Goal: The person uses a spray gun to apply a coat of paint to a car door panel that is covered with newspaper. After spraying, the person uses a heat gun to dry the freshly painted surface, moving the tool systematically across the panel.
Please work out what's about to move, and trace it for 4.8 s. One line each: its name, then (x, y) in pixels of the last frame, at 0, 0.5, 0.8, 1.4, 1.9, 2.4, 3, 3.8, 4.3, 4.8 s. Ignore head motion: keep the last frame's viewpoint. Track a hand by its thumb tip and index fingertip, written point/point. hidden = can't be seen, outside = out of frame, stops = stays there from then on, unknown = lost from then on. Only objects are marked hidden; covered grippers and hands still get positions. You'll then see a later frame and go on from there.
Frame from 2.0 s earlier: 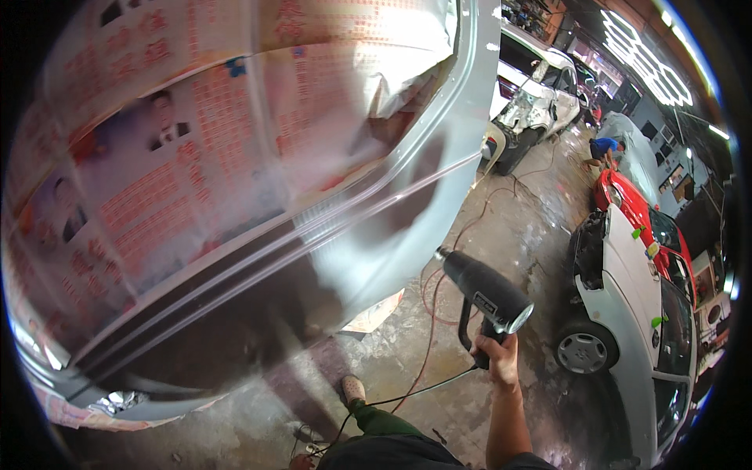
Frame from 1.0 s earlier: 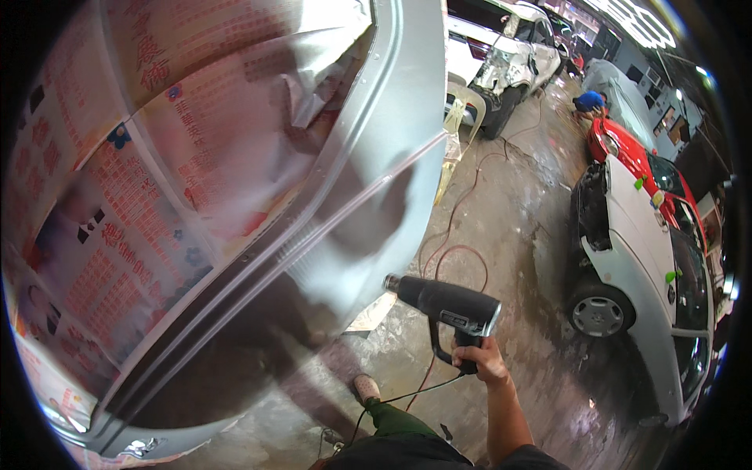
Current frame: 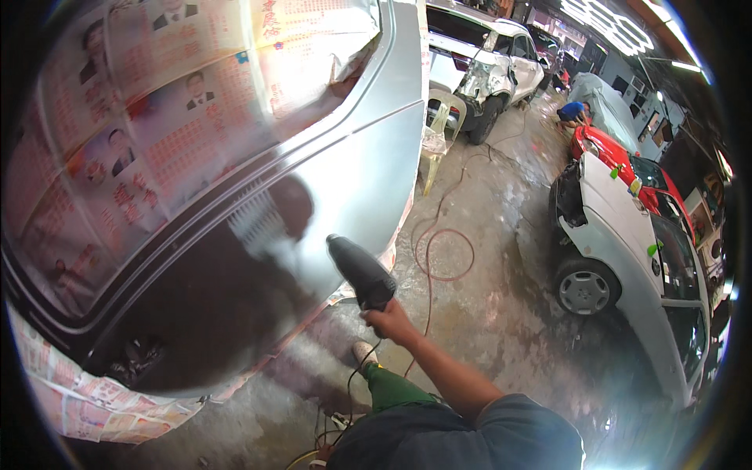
black heat gun: (362, 273) (250, 380) (319, 324) (409, 270) (386, 294) (356, 320) (299, 371) (240, 421) (286, 380) (343, 327)
white extension socket with yellow cable: (341, 421) (343, 425) (345, 421) (341, 417) (332, 411) (331, 422) (326, 434) (324, 438) (325, 432) (331, 423)
left hand: (332, 442)/(334, 440) (339, 449)/(340, 448) (357, 437)/(357, 437) (406, 419)/(406, 421) (410, 420)/(409, 420) (406, 420)/(405, 419) (385, 430)/(385, 429) (377, 436)/(376, 436) (382, 434)/(383, 433) (399, 420)/(400, 420)
right hand: (363, 317)/(365, 306) (293, 394)/(271, 371) (355, 344)/(340, 323) (427, 286)/(422, 270) (399, 298)/(396, 293) (374, 326)/(367, 317) (317, 374)/(308, 367) (255, 421)/(248, 415) (304, 385)/(296, 376) (360, 336)/(355, 325)

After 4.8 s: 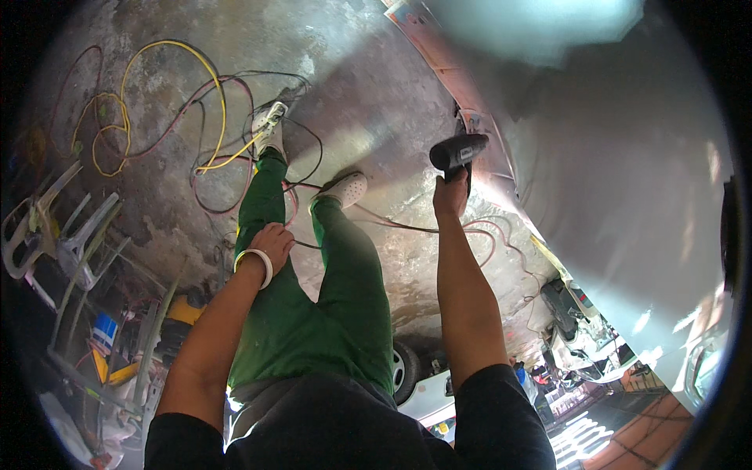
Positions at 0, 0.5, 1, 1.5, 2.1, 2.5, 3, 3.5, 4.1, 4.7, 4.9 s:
black heat gun: (458, 152) (489, 224) (469, 169) (384, 52) outside outside (454, 113) (505, 239) (501, 215) (405, 57) outside
white extension socket with yellow cable: (274, 115) (280, 120) (268, 114) (247, 108) (236, 105) (241, 107) (265, 115) (285, 127) (276, 122) (252, 116) (248, 111)
left hand: (290, 243)/(289, 240) (300, 249)/(298, 246) (286, 238)/(286, 235) (270, 221)/(271, 220) (262, 205)/(263, 205) (261, 212)/(263, 212) (274, 238)/(271, 238) (291, 246)/(288, 242) (278, 236)/(276, 233) (230, 224)/(229, 224) (224, 218)/(224, 218)
right hand: (440, 178)/(458, 171) (471, 240)/(487, 237) (450, 197)/(469, 188) (377, 88)/(396, 70) outside (310, 2)/outside (434, 146)/(460, 133) (483, 258)/(504, 250) (478, 239)/(501, 229) (390, 101)/(421, 74) (344, 39)/(376, 11)

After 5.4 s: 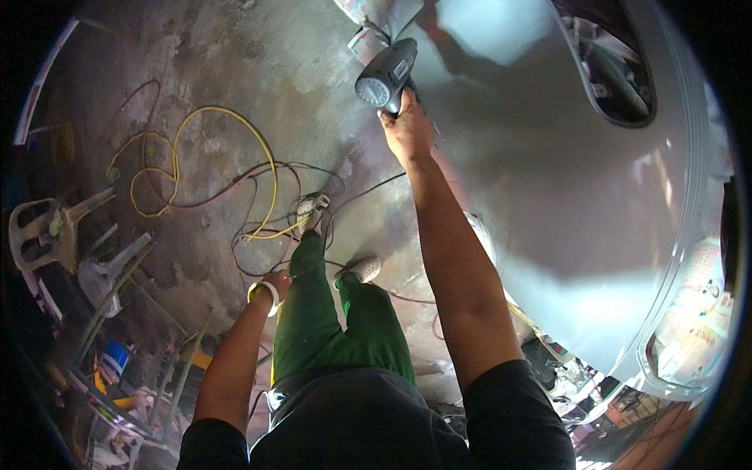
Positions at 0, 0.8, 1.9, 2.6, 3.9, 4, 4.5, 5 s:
black heat gun: (388, 75) (510, 289) (523, 319) (467, 139) (537, 348) (534, 358) (534, 382) (552, 343)
white extension socket with yellow cable: (317, 204) (362, 259) (380, 288) (294, 206) (408, 333) (408, 339) (402, 349) (358, 303)
left hand: (290, 281)/(287, 280) (339, 282)/(331, 277) (342, 294)/(334, 288) (256, 268)/(250, 263) (405, 322)/(396, 306) (411, 327)/(401, 310) (416, 328)/(404, 316) (332, 282)/(322, 270)
right hand: (382, 113)/(405, 89) (492, 312)/(509, 301) (503, 333)/(511, 328) (444, 181)/(467, 167) (516, 362)/(523, 356) (515, 368)/(516, 365) (522, 380)/(521, 379) (528, 353)/(527, 349)

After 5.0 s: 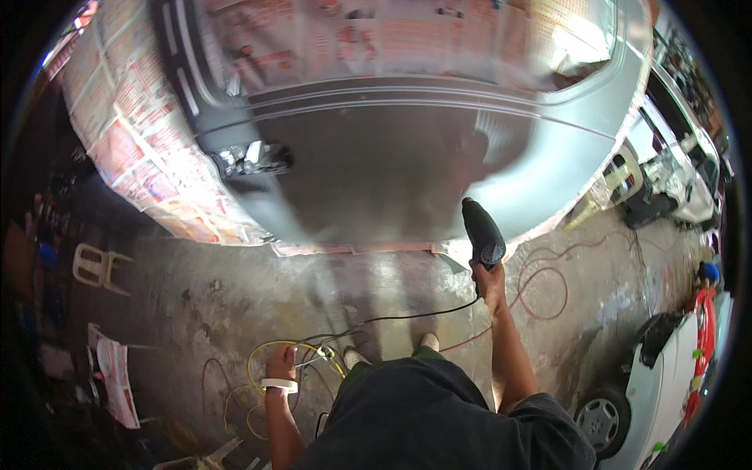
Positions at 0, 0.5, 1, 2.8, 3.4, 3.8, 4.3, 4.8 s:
black heat gun: (483, 233) (320, 223) (229, 231) (572, 232) (422, 209) (306, 213) (406, 203) (567, 201)
white extension socket with yellow cable: (325, 352) (260, 360) (248, 360) (365, 356) (303, 354) (280, 357) (310, 352) (352, 356)
left hand: (292, 348)/(291, 349) (254, 363)/(255, 364) (248, 370)/(250, 371) (346, 341)/(342, 340) (288, 350)/(288, 351) (274, 353)/(275, 353) (297, 341)/(296, 340) (337, 335)/(333, 335)
right hand: (473, 263)/(477, 261) (321, 253)/(331, 240) (234, 253)/(242, 234) (558, 251)/(560, 249) (416, 244)/(425, 235) (310, 243)/(320, 226) (405, 241)/(416, 224) (553, 226)/(557, 222)

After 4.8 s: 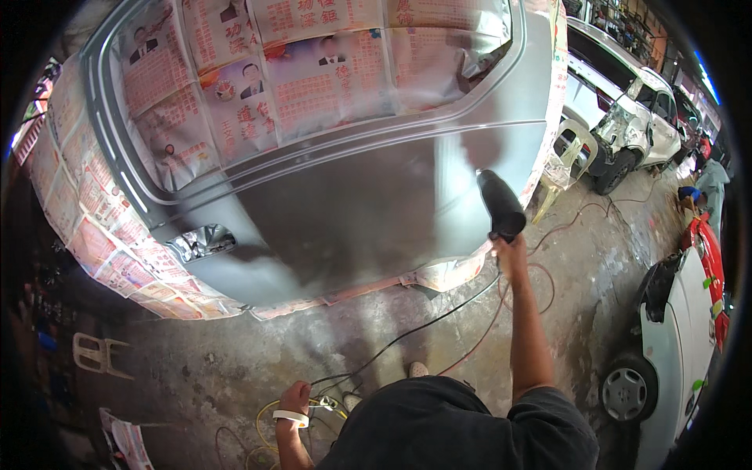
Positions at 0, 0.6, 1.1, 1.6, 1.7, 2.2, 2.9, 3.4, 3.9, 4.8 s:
black heat gun: (501, 206) (494, 191) (290, 233) (178, 270) (172, 275) (208, 271) (216, 292) (171, 296) (158, 305) (190, 328)
white extension socket with yellow cable: (328, 403) (335, 401) (302, 411) hidden hidden hidden hidden hidden hidden hidden
left hand: (308, 387)/(306, 388) (303, 398)/(300, 400) (262, 423)/(263, 424) (242, 437)/(244, 438) (239, 438)/(242, 439) (244, 429)/(246, 431) (237, 413)/(240, 415) (243, 406)/(245, 404) (213, 383)/(209, 386) (183, 381)/(187, 376)
right hand: (491, 236)/(496, 230) (483, 223)/(486, 222) (298, 271)/(306, 257) (197, 292)/(191, 271) (191, 297)/(186, 276) (223, 297)/(223, 274) (221, 317)/(230, 302) (177, 323)/(179, 299) (160, 331)/(164, 309) (184, 348)/(194, 338)

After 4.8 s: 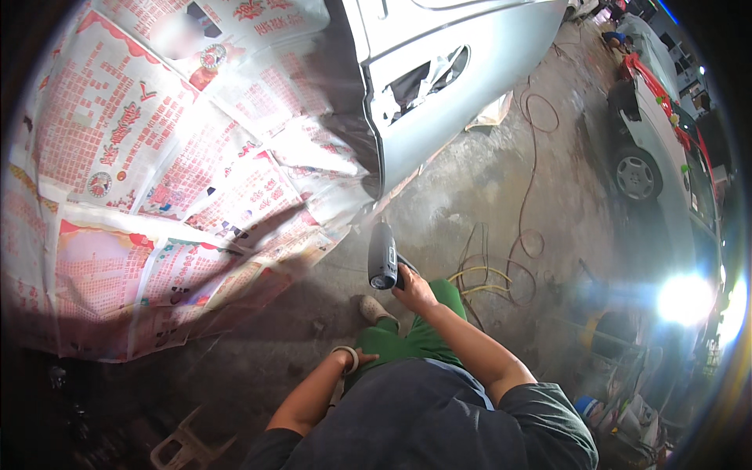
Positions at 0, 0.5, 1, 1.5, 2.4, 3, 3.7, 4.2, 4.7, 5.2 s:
black heat gun: (382, 255) (390, 259) (396, 251) (400, 250) (396, 248) (395, 246) (413, 239) (424, 233) (433, 203) (451, 149)
left hand: (377, 356)/(359, 352) (380, 368)/(360, 350) (374, 370)/(373, 354) (363, 364)/(362, 352) (356, 364)/(352, 352) (369, 356)/(374, 346) (367, 346)/(365, 340) (394, 311)/(391, 305) (431, 286)/(431, 283) (444, 273)/(445, 272)
right hand: (394, 290)/(398, 263) (396, 290)/(403, 269) (392, 273)/(401, 263) (391, 261)/(389, 262) (394, 258)/(388, 257) (392, 258)/(386, 257) (405, 259)/(401, 264) (409, 270)/(412, 260) (429, 256)/(443, 222) (447, 222)/(465, 185)

